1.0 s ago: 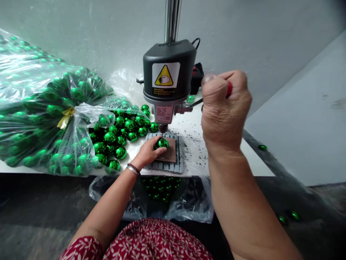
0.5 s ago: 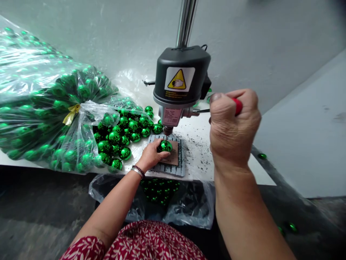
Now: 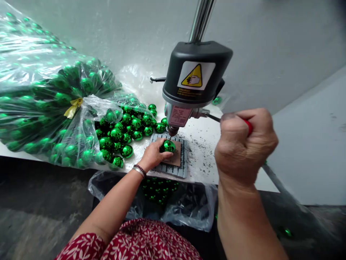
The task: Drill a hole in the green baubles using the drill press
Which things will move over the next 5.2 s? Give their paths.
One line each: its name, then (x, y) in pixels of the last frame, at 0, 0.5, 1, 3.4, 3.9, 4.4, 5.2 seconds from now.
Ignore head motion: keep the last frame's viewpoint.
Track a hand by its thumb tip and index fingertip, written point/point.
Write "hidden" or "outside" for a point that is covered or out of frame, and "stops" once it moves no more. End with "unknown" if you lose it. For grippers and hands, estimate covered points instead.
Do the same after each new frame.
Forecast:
drill press lever with red grip: (226, 121) (218, 132) (225, 119) (227, 116) stops
shiny green bauble: (127, 151) (127, 151) (127, 151) (130, 157) (138, 159) (147, 153) (161, 146)
left hand: (171, 154)/(169, 140) (171, 154)/(169, 142) (172, 154)/(170, 143) (134, 162)/(127, 148) (140, 159)/(136, 150) unknown
right hand: (230, 117)/(223, 124) (218, 136)/(211, 133) (232, 115)/(223, 120) (231, 104)/(224, 111) unknown

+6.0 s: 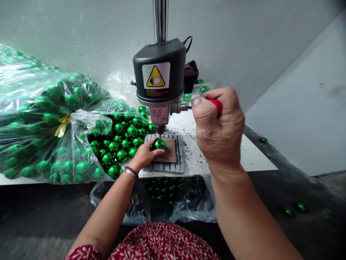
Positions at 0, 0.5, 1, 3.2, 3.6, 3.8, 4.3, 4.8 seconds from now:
drill press lever with red grip: (199, 107) (198, 105) (189, 106) hidden (193, 97) stops
shiny green bauble: (133, 152) (133, 152) (133, 152) (136, 152) (133, 148) (140, 143) (151, 146) (156, 144)
left hand: (164, 151)/(160, 138) (165, 152)/(162, 137) (166, 153)/(162, 137) (138, 159)/(135, 145) (135, 152)/(132, 140) (135, 141)/(139, 134) (154, 146)/(154, 143) (161, 148)/(156, 137)
right hand: (197, 98)/(196, 104) (196, 96)/(188, 89) (200, 88)/(190, 77) unknown

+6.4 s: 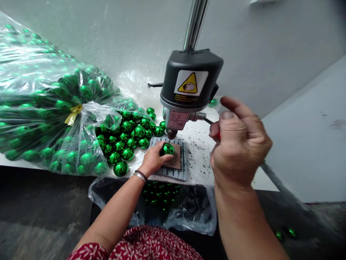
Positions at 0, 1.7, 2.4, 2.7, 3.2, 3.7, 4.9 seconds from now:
drill press lever with red grip: hidden (214, 118) (217, 116) (223, 116) (240, 116) (241, 106) (215, 128)
shiny green bauble: (120, 168) (125, 167) (156, 151) (159, 149) (164, 149) hidden (167, 151)
left hand: (172, 156)/(168, 142) (129, 173)/(123, 160) (160, 156)/(158, 144) (163, 152)/(160, 142) (166, 155)/(166, 143) unknown

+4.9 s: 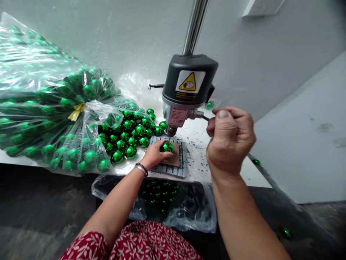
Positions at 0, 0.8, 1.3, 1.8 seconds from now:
drill press lever with red grip: (212, 123) (213, 113) hidden hidden
shiny green bauble: (167, 149) (167, 149) (163, 194) hidden
shiny green bauble: (131, 152) (131, 152) (131, 152) (140, 152)
left hand: (172, 154)/(169, 141) (171, 156)/(169, 143) (149, 163)/(147, 151) (143, 156)/(139, 145)
right hand: (223, 113)/(211, 115) (230, 95)/(217, 96) unknown

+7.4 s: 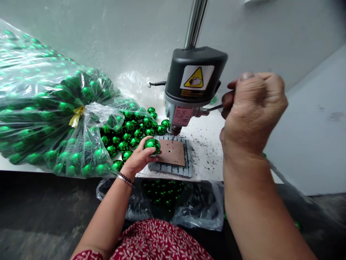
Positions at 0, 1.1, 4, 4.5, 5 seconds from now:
drill press lever with red grip: hidden (225, 107) (218, 119) (224, 105) (222, 108)
shiny green bauble: (152, 147) (163, 145) (171, 148) (175, 193) hidden
left hand: (156, 148)/(153, 137) (167, 147)/(163, 139) (175, 155)/(171, 141) (170, 185)/(169, 163) (135, 160)/(133, 148)

